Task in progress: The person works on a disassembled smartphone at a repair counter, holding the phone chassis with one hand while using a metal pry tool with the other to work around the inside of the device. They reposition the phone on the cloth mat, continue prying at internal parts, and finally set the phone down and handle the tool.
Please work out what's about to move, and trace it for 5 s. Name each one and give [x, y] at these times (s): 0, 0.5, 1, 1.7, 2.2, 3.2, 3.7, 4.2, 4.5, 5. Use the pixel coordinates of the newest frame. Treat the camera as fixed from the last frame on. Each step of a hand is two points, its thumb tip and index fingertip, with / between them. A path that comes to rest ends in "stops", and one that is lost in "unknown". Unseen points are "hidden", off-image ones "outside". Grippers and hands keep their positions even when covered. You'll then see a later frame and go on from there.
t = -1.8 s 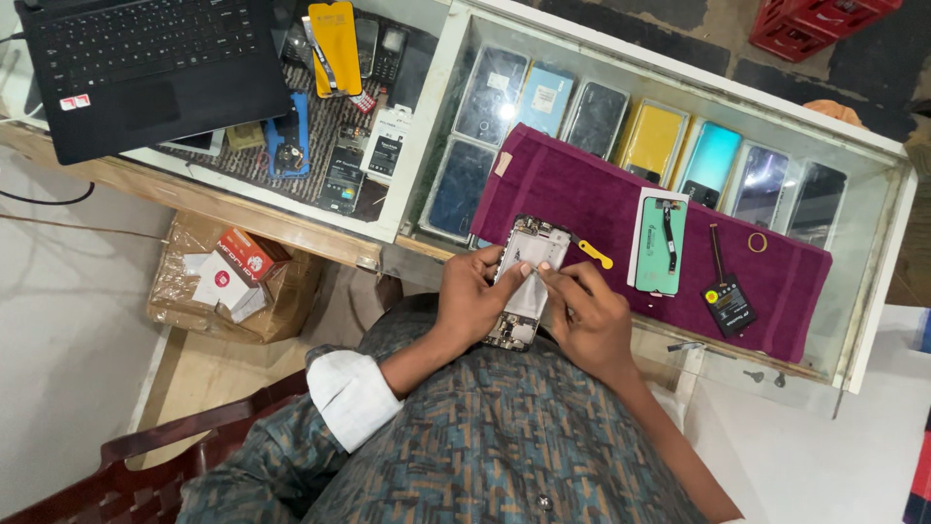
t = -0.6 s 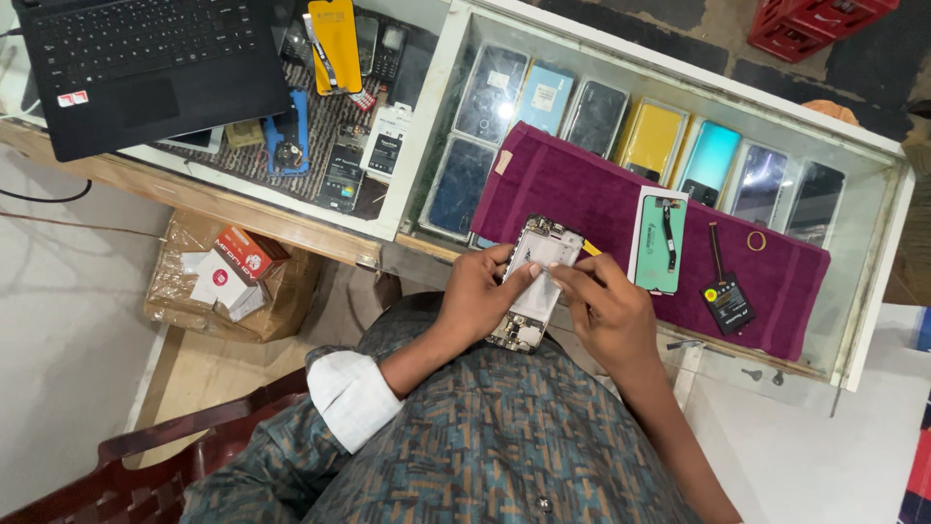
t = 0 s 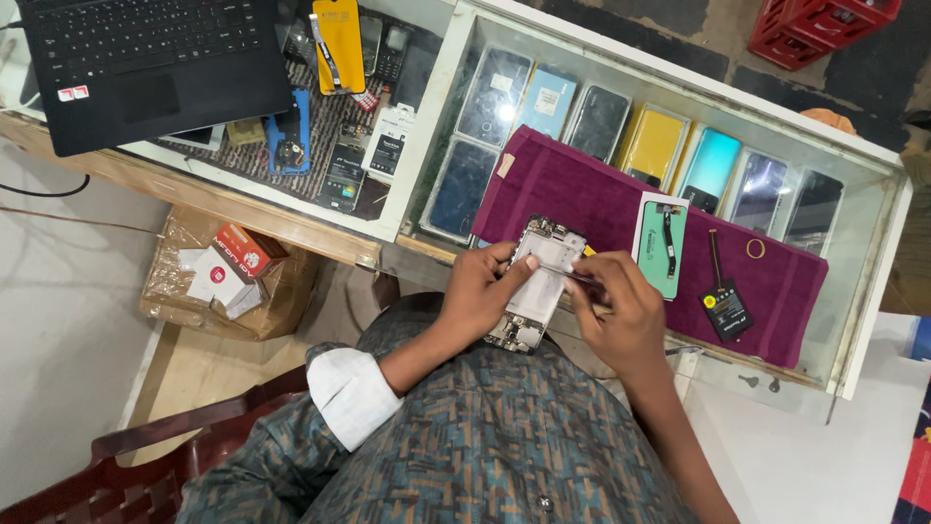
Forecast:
right hand: [566, 282]/[578, 268] [595, 285]/[583, 272] [575, 288]/[580, 284] [581, 285]/[584, 274] [574, 293]/[565, 271] [579, 291]/[560, 269] [578, 289]/[556, 268] [576, 288]/[569, 275] [579, 286]/[569, 270] [569, 290]/[568, 271]

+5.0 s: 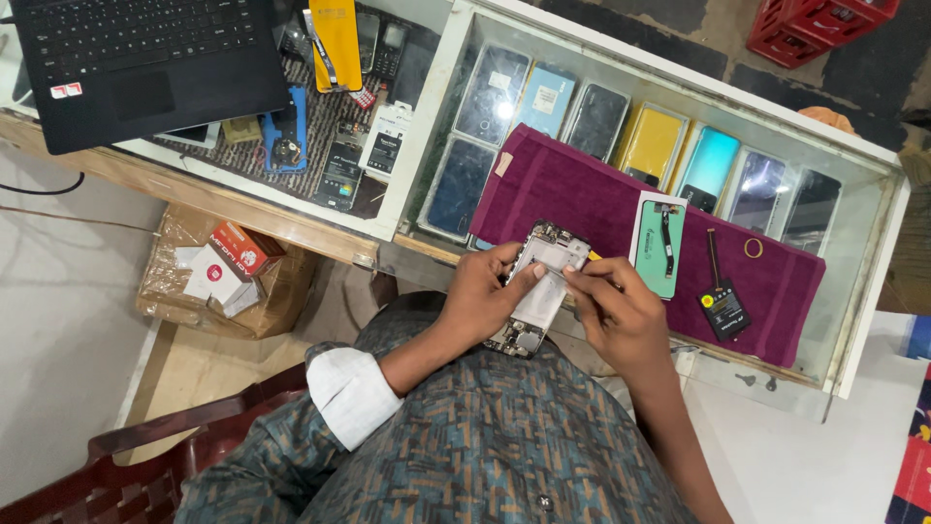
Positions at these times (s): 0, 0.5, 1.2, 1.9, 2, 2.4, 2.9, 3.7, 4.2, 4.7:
left hand: [543, 269]/[548, 262] [544, 266]/[549, 261] [543, 266]/[550, 263] [544, 265]/[550, 264] [542, 265]/[549, 265] [531, 258]/[538, 261] [530, 253]/[539, 260] [536, 254]/[542, 262] stops
right hand: [568, 289]/[566, 270] [577, 288]/[573, 274] [580, 286]/[582, 269] [588, 276]/[591, 279] [587, 277]/[588, 285] [571, 282]/[586, 269] [571, 281]/[580, 268] [573, 277]/[571, 275] [569, 289]/[575, 275] [573, 290]/[561, 266]

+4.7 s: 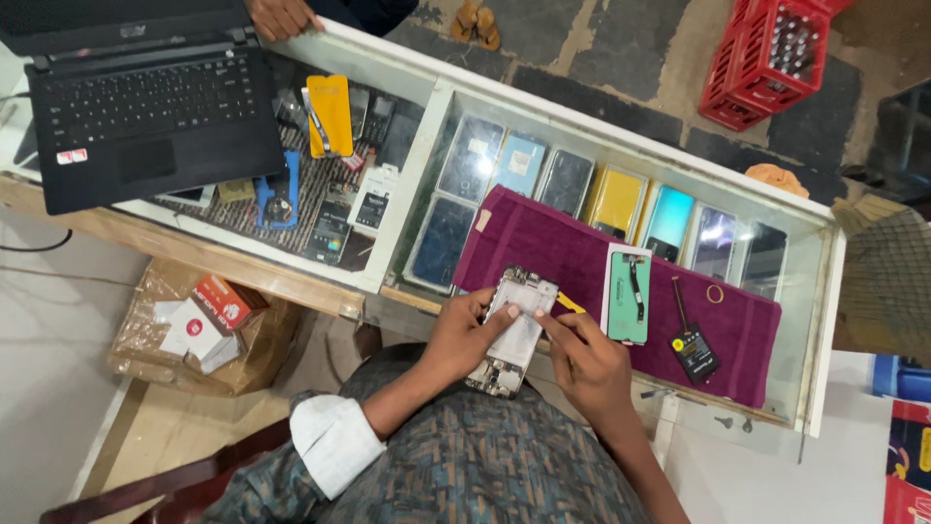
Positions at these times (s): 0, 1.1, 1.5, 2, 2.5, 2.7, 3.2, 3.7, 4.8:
right hand: [553, 336]/[540, 314] [556, 336]/[544, 318] [550, 346]/[536, 320] [562, 345]/[536, 318] [559, 342]/[549, 324] [553, 346]/[546, 326] [541, 345]/[537, 326] [532, 335]/[534, 323] [557, 336]/[555, 326]

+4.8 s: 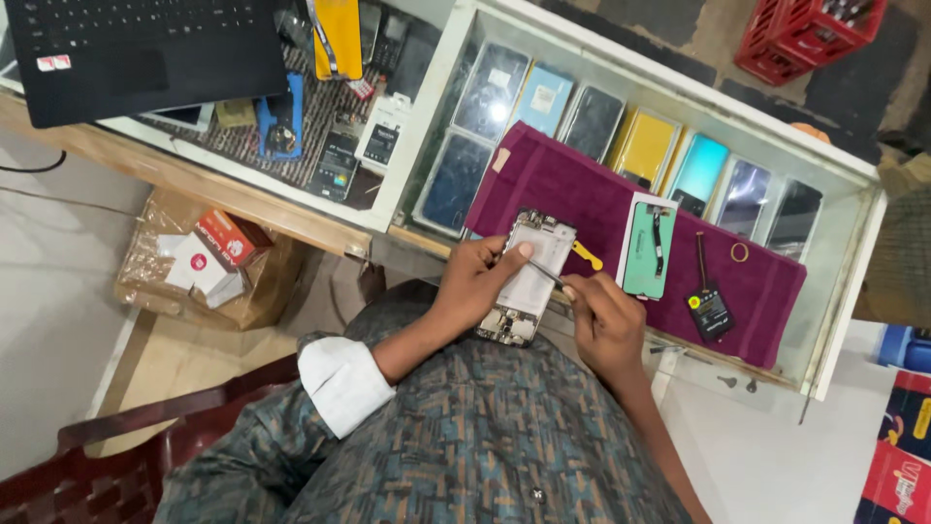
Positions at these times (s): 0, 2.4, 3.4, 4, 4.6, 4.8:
disassembled smartphone chassis: [527, 279] [503, 216] [507, 208] stops
metal tweezers: [550, 275] [586, 239] [529, 267] [497, 273] [515, 298] [520, 300]
yellow-handled blade tool: [585, 253] [585, 253] hidden [567, 278] [584, 301] [583, 309]
left hand: [529, 253]/[533, 262] [503, 221]/[505, 198] [541, 253]/[552, 257] [498, 270]/[514, 278] [516, 301]/[533, 293] [522, 305]/[538, 295]
right hand: [569, 288]/[567, 278] outside [531, 264]/[533, 252] [559, 266]/[569, 263] [582, 306]/[578, 300] [579, 301]/[563, 293]

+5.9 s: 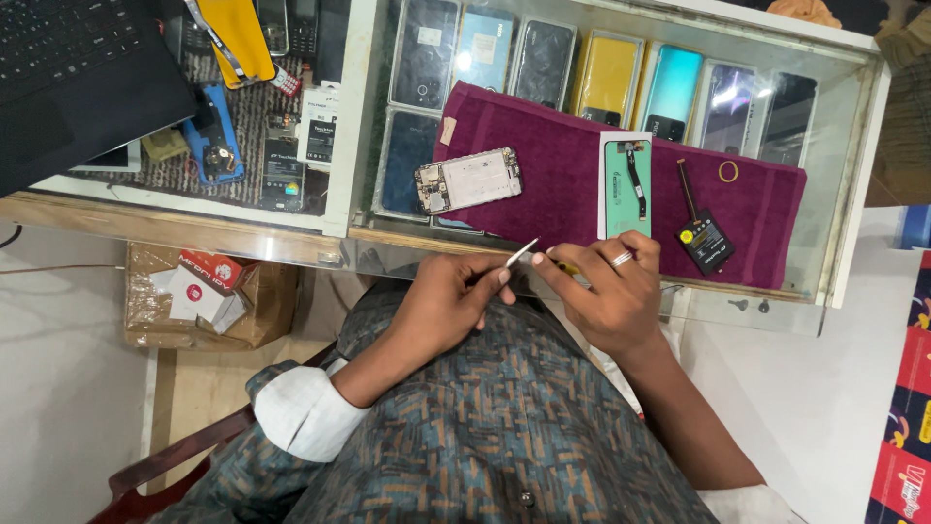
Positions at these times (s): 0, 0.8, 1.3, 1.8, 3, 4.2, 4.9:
yellow-handled blade tool: [567, 266] [568, 211] [557, 208] stops
left hand: [507, 275]/[526, 260] [491, 279]/[501, 266] [501, 276]/[512, 259] [506, 270]/[518, 253] [503, 276]/[518, 261] [504, 281]/[506, 252] [502, 278]/[506, 249]
right hand: [561, 262]/[537, 257] [561, 210]/[561, 195] [541, 250]/[541, 242] [563, 237]/[553, 228] [547, 244]/[536, 236] [561, 253]/[557, 243] [553, 246]/[544, 241]

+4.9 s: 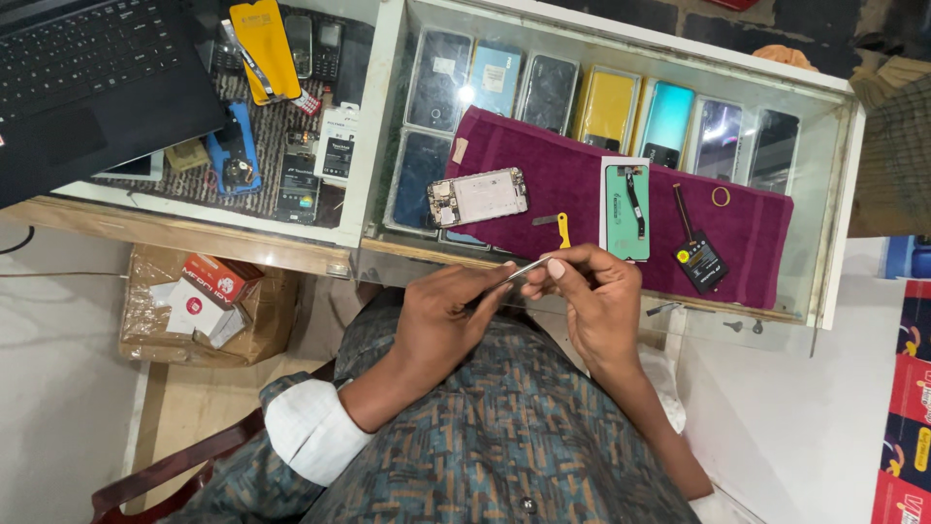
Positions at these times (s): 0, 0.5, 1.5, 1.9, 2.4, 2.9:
metal tweezers: [511, 278] [519, 283] [526, 263] [529, 256] [520, 257] [481, 258]
left hand: [507, 292]/[512, 264] [517, 296]/[523, 268] [519, 277]/[523, 250] [521, 270]/[524, 247] [517, 268]/[517, 254] [485, 266]/[489, 268]
right hand: [555, 263]/[547, 258] [561, 262]/[561, 266] [565, 249]/[559, 247] [564, 241]/[563, 249] [606, 252]/[598, 263] [577, 354]/[586, 347]

